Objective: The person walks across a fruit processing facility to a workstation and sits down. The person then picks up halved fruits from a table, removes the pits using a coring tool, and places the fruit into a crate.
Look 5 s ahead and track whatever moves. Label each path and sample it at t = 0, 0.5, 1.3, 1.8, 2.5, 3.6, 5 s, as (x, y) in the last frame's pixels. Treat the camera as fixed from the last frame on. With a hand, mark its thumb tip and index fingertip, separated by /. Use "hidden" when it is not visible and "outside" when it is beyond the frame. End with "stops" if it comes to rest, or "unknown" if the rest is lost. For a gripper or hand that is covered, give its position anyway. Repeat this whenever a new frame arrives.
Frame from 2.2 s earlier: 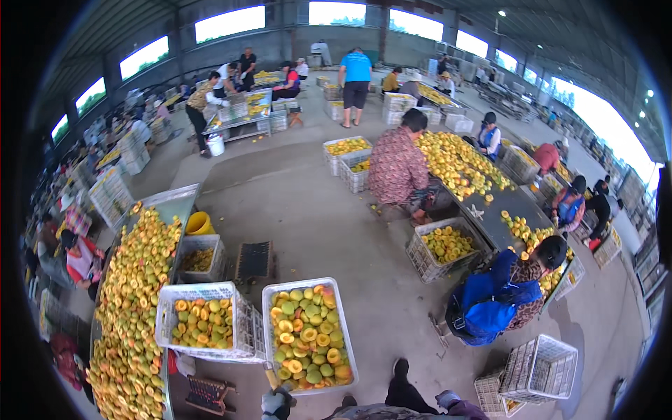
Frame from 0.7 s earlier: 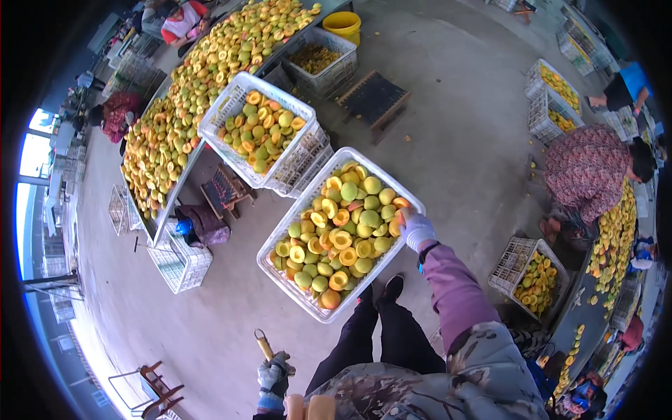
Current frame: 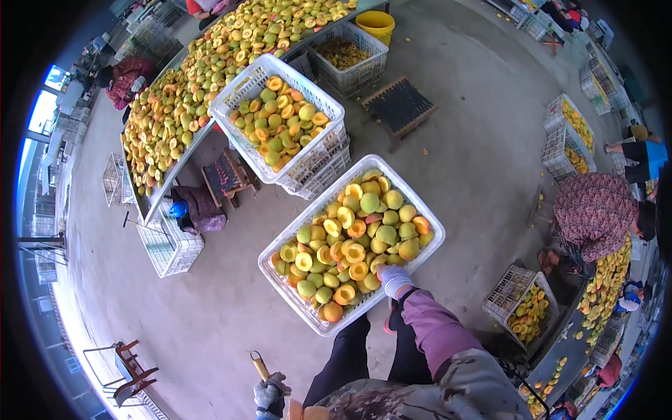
wooden-handled coring tool: (259, 366) (299, 338) (345, 203) (374, 123) (367, 117) (342, 16) (363, 23)
left hand: (276, 374)/(280, 378) (322, 355)/(325, 348) (417, 183)/(412, 188) (392, 130)/(394, 139) (383, 115)/(387, 121) (314, 43)/(313, 47) (316, 33)/(307, 35)
right hand: (379, 278)/(381, 272) (379, 278)/(379, 278) (529, 229)/(529, 232) (528, 180)/(527, 181) (460, 37)/(461, 39) (338, 19)/(339, 17) (362, 25)/(365, 23)

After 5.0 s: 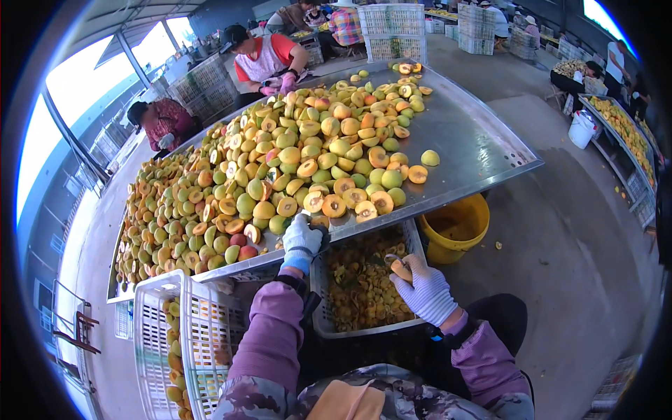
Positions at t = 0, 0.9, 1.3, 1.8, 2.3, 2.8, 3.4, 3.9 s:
wooden-handled coring tool: (400, 269) (354, 303) (351, 302) (348, 307) (347, 309) (354, 307) (349, 310) (354, 313)
red-blushed orange peach half: (318, 222) (337, 297) (339, 293) (338, 296) (337, 299) (345, 289) (345, 294) (354, 296)
left hand: (320, 226)/(307, 221) (319, 286)/(340, 276) (314, 273)/(346, 279) (310, 274)/(341, 282) (310, 278)/(340, 283) (330, 277)/(351, 279) (344, 274)/(356, 295) (347, 273)/(356, 292)
right hand: (393, 276)/(405, 268) (354, 314)/(368, 306) (350, 314)/(362, 306) (344, 318)/(357, 308) (345, 318)/(357, 310) (348, 316)/(345, 318) (342, 322)/(339, 328) (344, 320)/(349, 338)

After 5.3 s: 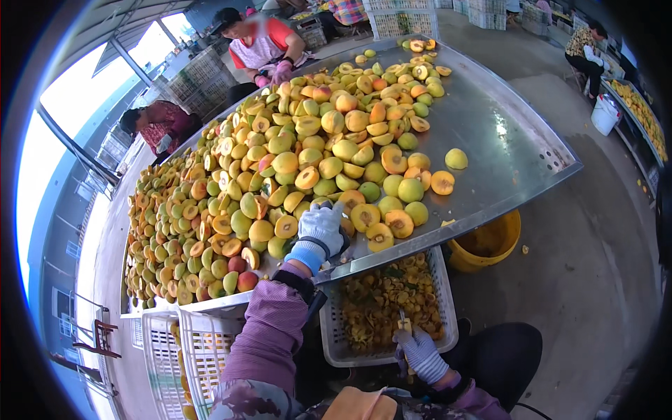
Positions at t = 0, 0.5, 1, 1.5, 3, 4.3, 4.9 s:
wooden-handled coring tool: (404, 327) (379, 331) (365, 344) (367, 364) (381, 336) (354, 353) (362, 352)
orange peach half: (344, 225) (349, 309) (348, 347) (361, 359) hidden hidden hidden
pale yellow peach half: (319, 223) (319, 223) (319, 223) (319, 223) (330, 298) (340, 348) (350, 353)
left hand: (338, 229)/(339, 208) (342, 297)/(348, 284) (331, 325)/(362, 316) (353, 333)/(376, 330) (324, 296)/(332, 279) (310, 322)/(349, 323) (333, 334)/(357, 322)
right hand: (398, 332)/(396, 340) (372, 343)/(387, 332) (362, 355)/(375, 342) (356, 371)/(359, 382) (373, 348)/(385, 331) (349, 367)/(363, 351) (355, 365)/(360, 348)

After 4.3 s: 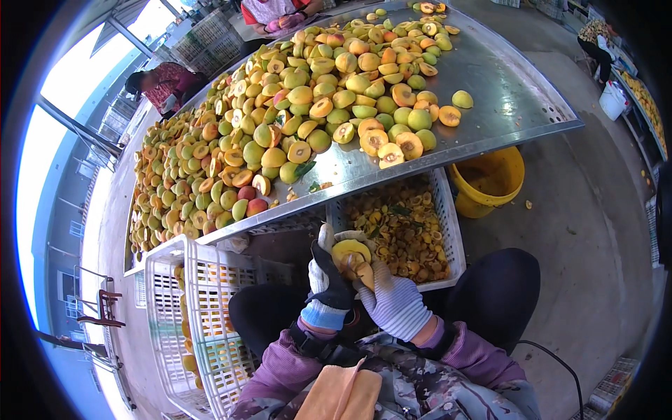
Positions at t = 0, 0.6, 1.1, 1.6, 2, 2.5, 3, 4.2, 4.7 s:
wooden-handled coring tool: (363, 272) (372, 270) (387, 258) (362, 284) (407, 246) (382, 261) (374, 266) (377, 280) (381, 274)
pale yellow peach half: (351, 256) (363, 254) (349, 248) (358, 252) (375, 256) (353, 249) (358, 253) (385, 257) (369, 237)
left hand: (320, 231)/(359, 237) (345, 236)/(369, 232) (335, 233)/(352, 229) (326, 230)/(360, 230) (371, 241)/(382, 235) (343, 231)/(357, 225) (352, 238)/(364, 227) (384, 238)/(392, 247) (337, 218)/(365, 228)
right hand: (358, 288)/(373, 270) (364, 285)/(370, 267) (383, 270)/(392, 258) (357, 300)/(365, 284) (386, 256)/(395, 245) (382, 273)/(393, 257) (373, 279)/(385, 264) (362, 291)/(367, 300) (374, 291)/(379, 306)

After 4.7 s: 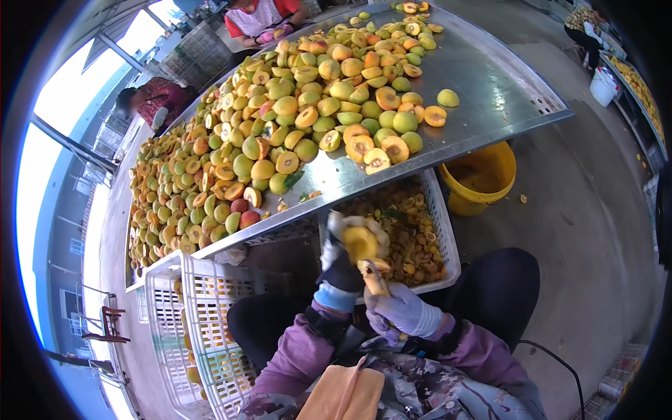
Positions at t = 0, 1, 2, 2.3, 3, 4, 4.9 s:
wooden-handled coring tool: (374, 280) (401, 258) (364, 282) (380, 278) (363, 283) (370, 286) (402, 257)
green-skinned peach half: (279, 183) (287, 179) (347, 268) (338, 264) (349, 271) (363, 260) hidden
left hand: (326, 227)/(355, 236) (285, 192)/(281, 171) (315, 241)/(360, 250) (316, 245)/(338, 242) (321, 239)/(359, 254) (344, 246)/(358, 247) (297, 169)/(280, 155)
right hand: (367, 298)/(373, 312) (390, 267)/(391, 276) (358, 295)/(367, 277) (379, 289)/(390, 274) (362, 297)/(372, 280) (366, 304)/(369, 313) (391, 266)/(393, 273)

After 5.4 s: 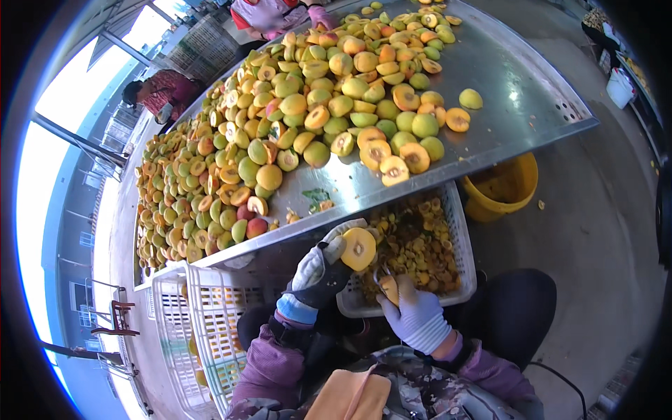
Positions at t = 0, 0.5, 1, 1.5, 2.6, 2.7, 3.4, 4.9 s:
wooden-handled coring tool: (388, 287) (377, 298) (378, 310) (386, 307) (398, 284) (397, 284) (387, 294) (407, 297)
yellow peach half: (357, 249) (364, 297) (373, 290) (395, 272) (377, 277) (377, 277) (386, 287) hidden
left hand: (335, 233)/(360, 224) (344, 271)/(376, 265) (372, 276)/(377, 273) (392, 264)/(387, 272) (377, 267)/(380, 253) (378, 267)/(383, 254) (389, 278)/(380, 263) (149, 306)/(133, 296)
right hand: (381, 300)/(397, 285) (375, 312)/(389, 295) (366, 326)/(372, 308) (369, 324)/(368, 316) (392, 298)/(401, 287) (392, 299)/(401, 288) (382, 308)/(390, 297) (398, 292)/(398, 301)

